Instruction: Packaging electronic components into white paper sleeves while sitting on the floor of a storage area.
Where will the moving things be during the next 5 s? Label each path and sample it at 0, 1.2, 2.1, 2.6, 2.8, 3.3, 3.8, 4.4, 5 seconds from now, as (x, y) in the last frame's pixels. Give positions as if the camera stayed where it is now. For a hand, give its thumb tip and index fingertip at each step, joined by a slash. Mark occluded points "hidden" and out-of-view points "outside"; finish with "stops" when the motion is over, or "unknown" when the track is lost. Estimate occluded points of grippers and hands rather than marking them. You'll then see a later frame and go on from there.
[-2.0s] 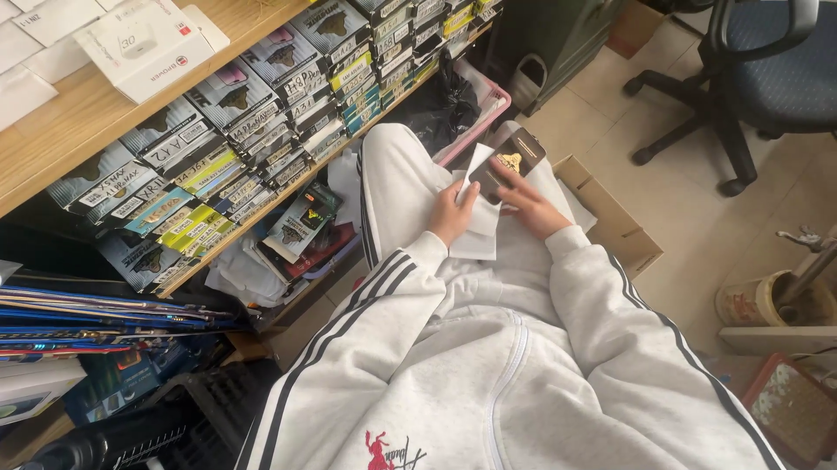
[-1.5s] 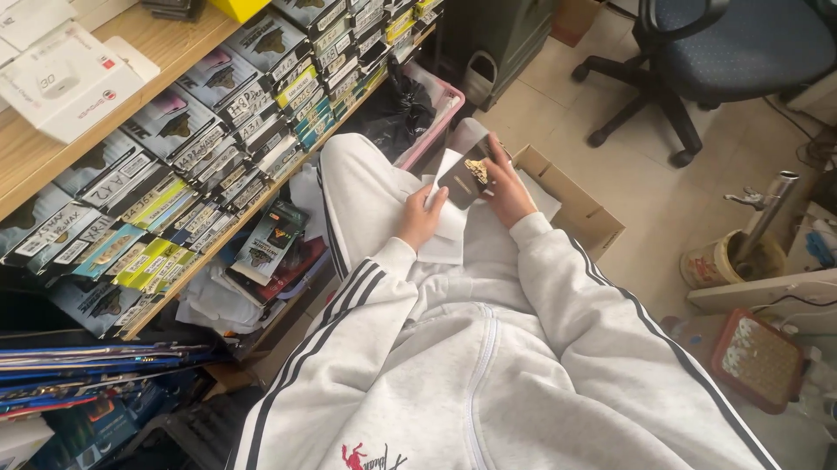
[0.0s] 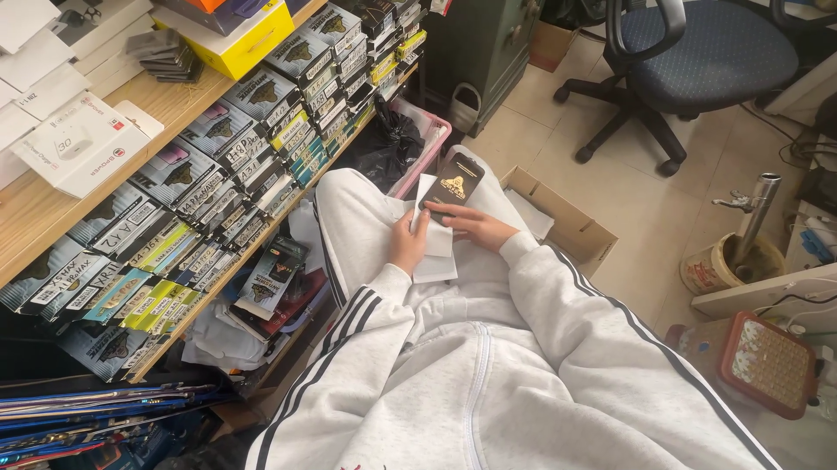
right hand: (441, 219)/(429, 201) (477, 178)/(486, 156) (468, 183)/(465, 162) (445, 217)/(431, 202) (470, 180)/(466, 160) (450, 208)/(436, 192) (447, 212)/(439, 182) (463, 189)/(455, 167) (474, 181)/(472, 170)

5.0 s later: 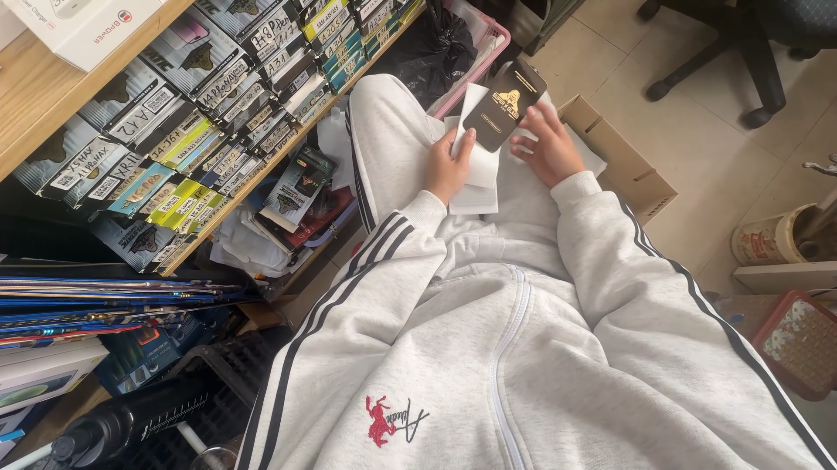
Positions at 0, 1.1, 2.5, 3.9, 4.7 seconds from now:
black screen protector with gold logo: (505, 104) (530, 92) (498, 132) hidden hidden
white paper sleeve: (477, 166) (488, 179) (477, 188) (484, 160) (495, 144)
left hand: (473, 130)/(477, 137) (493, 139)/(483, 143) (490, 145)/(479, 169) (484, 143)/(484, 151) (490, 145)/(482, 151)
right hand: (532, 111)/(531, 98) (537, 103)/(535, 105) (517, 116)/(515, 95) (509, 123)/(501, 115) (523, 111)/(516, 113)

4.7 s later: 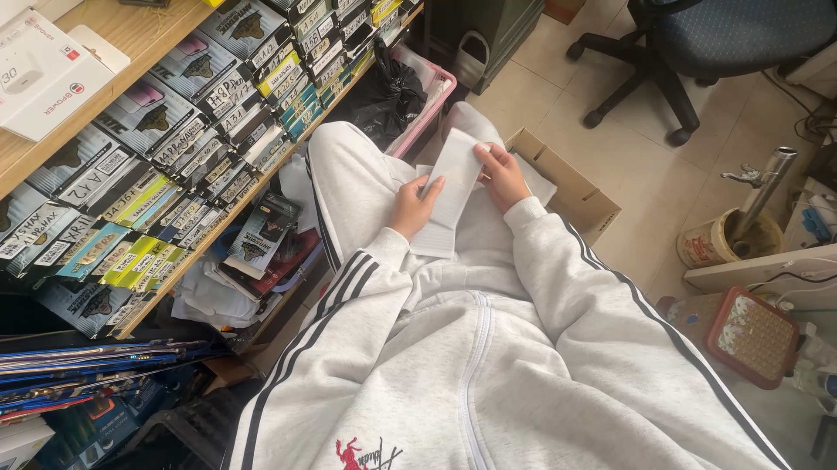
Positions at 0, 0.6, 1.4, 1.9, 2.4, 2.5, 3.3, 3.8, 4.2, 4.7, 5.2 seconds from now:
white paper sleeve: (455, 178) (550, 134) (544, 184) hidden hidden hidden hidden hidden hidden hidden hidden
white paper sleeve: (434, 232) (441, 221) (450, 212) (453, 212) (457, 211) (453, 211) (447, 204) (465, 205) (318, 147) (344, 163) (344, 170)
stack of white paper sleeves: (536, 180) (536, 180) (536, 180) (545, 161) (567, 162) (568, 154) (516, 172) (536, 157) (533, 159) stops
left hand: (450, 179)/(444, 184) (442, 189)/(453, 194) (455, 187)/(466, 193) (459, 189)/(468, 194) (455, 193)/(461, 172) (454, 197)/(446, 164) (443, 190)/(441, 173) (457, 191)/(480, 185) (338, 147)/(342, 118) (356, 160)/(362, 147) (353, 161)/(369, 151)
right hand: (477, 146)/(471, 148) (584, 141)/(579, 139) (550, 194)/(561, 205) (538, 192)/(549, 173) (574, 166)/(594, 166) (585, 161)/(594, 156) (531, 152)/(519, 144) (552, 139)/(538, 129) stops

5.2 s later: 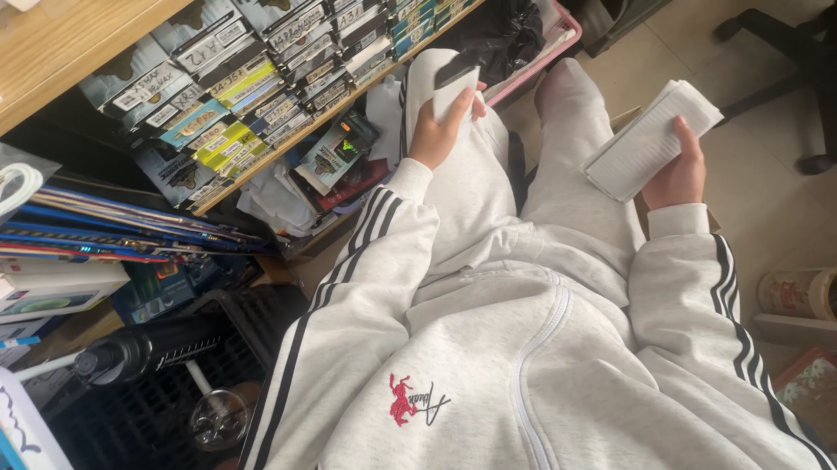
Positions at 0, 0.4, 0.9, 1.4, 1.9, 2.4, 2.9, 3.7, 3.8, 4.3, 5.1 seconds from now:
white paper sleeve: (454, 102) (476, 133) (500, 144) (511, 145) (513, 157) (507, 178) (507, 181) (498, 187) stops
stack of white paper sleeves: (653, 141) (689, 161) (645, 175) (619, 171) stops
black screen protector with gold logo: (456, 70) (481, 82) (508, 103) (522, 110) (525, 106) (530, 127) (546, 127) (543, 133) (541, 134) (537, 132) (546, 129)
left hand: (468, 94)/(485, 88) (487, 110)/(501, 109) (521, 117)/(528, 133) (535, 121)/(535, 143) (529, 134)/(534, 133) (534, 148)/(517, 164) (532, 159)/(509, 175) (517, 150)/(508, 170) stops
right hand: (682, 124)/(673, 113) (729, 159)/(719, 159) (660, 189)/(656, 203) (631, 188)/(639, 201) (676, 109)/(672, 105) (555, 120)/(543, 128) (556, 119)/(548, 128) (557, 128)/(593, 100) (555, 129)/(577, 100) (542, 136)/(521, 125) (544, 131)/(530, 112)

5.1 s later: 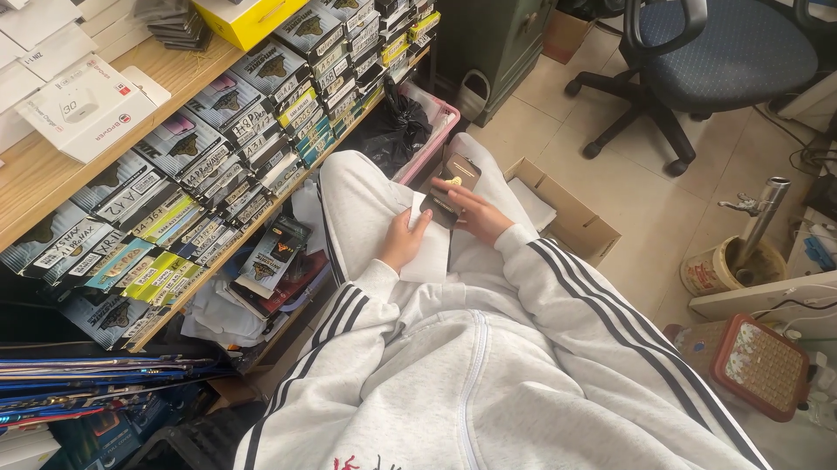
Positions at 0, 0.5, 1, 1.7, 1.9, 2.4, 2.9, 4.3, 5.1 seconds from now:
black screen protector with gold logo: (451, 188) (444, 182) (451, 187) (451, 191) (438, 179) (441, 181) (432, 173) (455, 192) (454, 195)
left hand: (434, 210)/(433, 226) (426, 206)/(428, 217) (432, 207)/(433, 223) (432, 208)/(432, 223) (419, 201)/(422, 214) (424, 203)/(426, 214) (416, 198)/(420, 210) (435, 209)/(437, 222) (434, 208)/(435, 221)
right hand: (448, 190)/(434, 178) (440, 217)/(425, 197) (454, 181)/(458, 154) (460, 180)/(466, 155) (442, 201)/(433, 182) (457, 184)/(444, 172) (443, 207)/(428, 190) (467, 173)/(470, 152) (463, 175)/(466, 152)

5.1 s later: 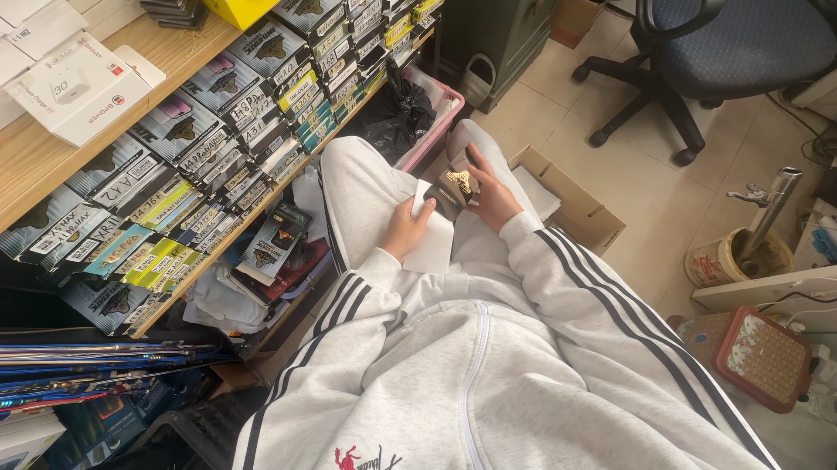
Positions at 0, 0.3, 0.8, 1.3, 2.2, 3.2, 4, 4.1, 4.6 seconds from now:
black screen protector with gold logo: (456, 184) (451, 169) (450, 173) (451, 172) (439, 159) (450, 172) (456, 176) stops
left hand: (436, 197)/(437, 211) (430, 192)/(431, 205) (431, 189)/(432, 205) (431, 190)/(434, 202) (421, 184)/(425, 193) (431, 190)/(433, 204) stops
right hand: (466, 163)/(469, 139) (443, 209)/(426, 183) (458, 174)/(456, 147) (463, 169)/(453, 152) (455, 186)/(439, 183) (459, 172)/(453, 149) (458, 174)/(450, 151) (468, 162)/(469, 139) (445, 206)/(428, 184)

